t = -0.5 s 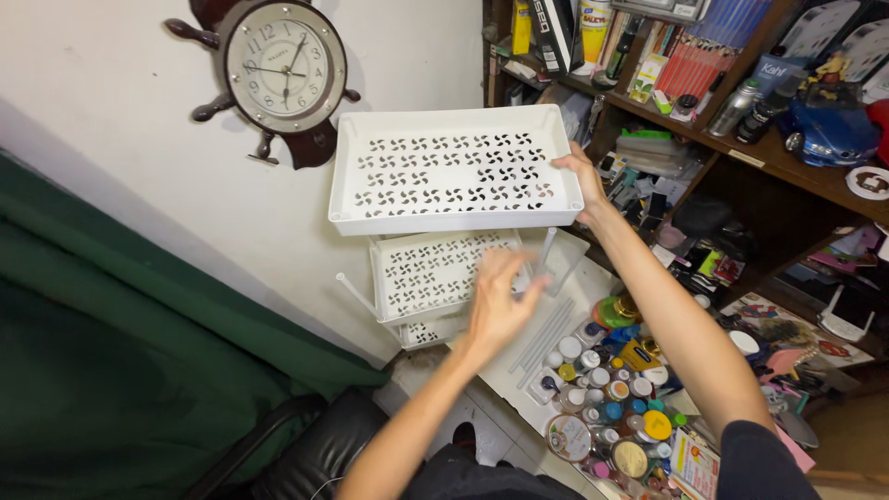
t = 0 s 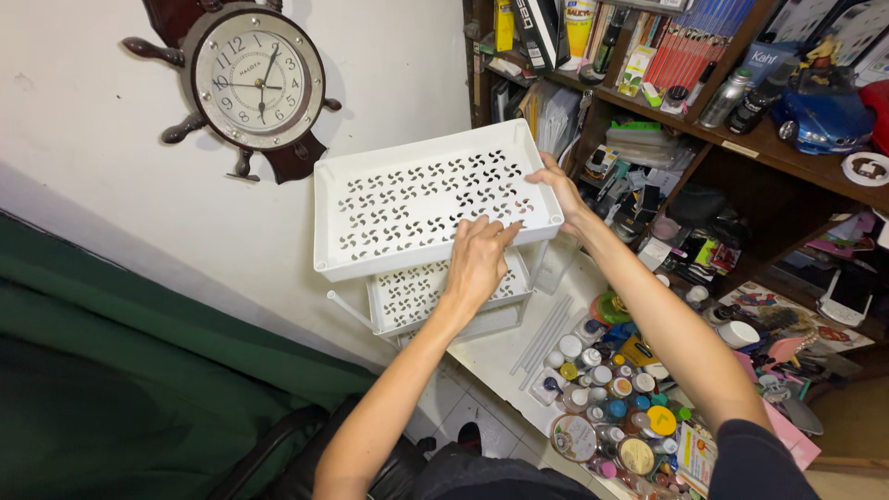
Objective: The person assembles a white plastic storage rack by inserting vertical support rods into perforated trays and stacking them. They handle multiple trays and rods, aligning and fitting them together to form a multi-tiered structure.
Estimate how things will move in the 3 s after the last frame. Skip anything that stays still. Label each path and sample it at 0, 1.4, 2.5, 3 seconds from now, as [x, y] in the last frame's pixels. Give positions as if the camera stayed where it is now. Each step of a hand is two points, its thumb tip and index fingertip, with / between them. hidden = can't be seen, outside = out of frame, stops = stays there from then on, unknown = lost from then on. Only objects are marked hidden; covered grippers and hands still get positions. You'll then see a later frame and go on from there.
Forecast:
right hand: [533, 180]/[525, 157] [534, 176]/[534, 165] [526, 130]/[517, 132] [510, 142]/[504, 144]

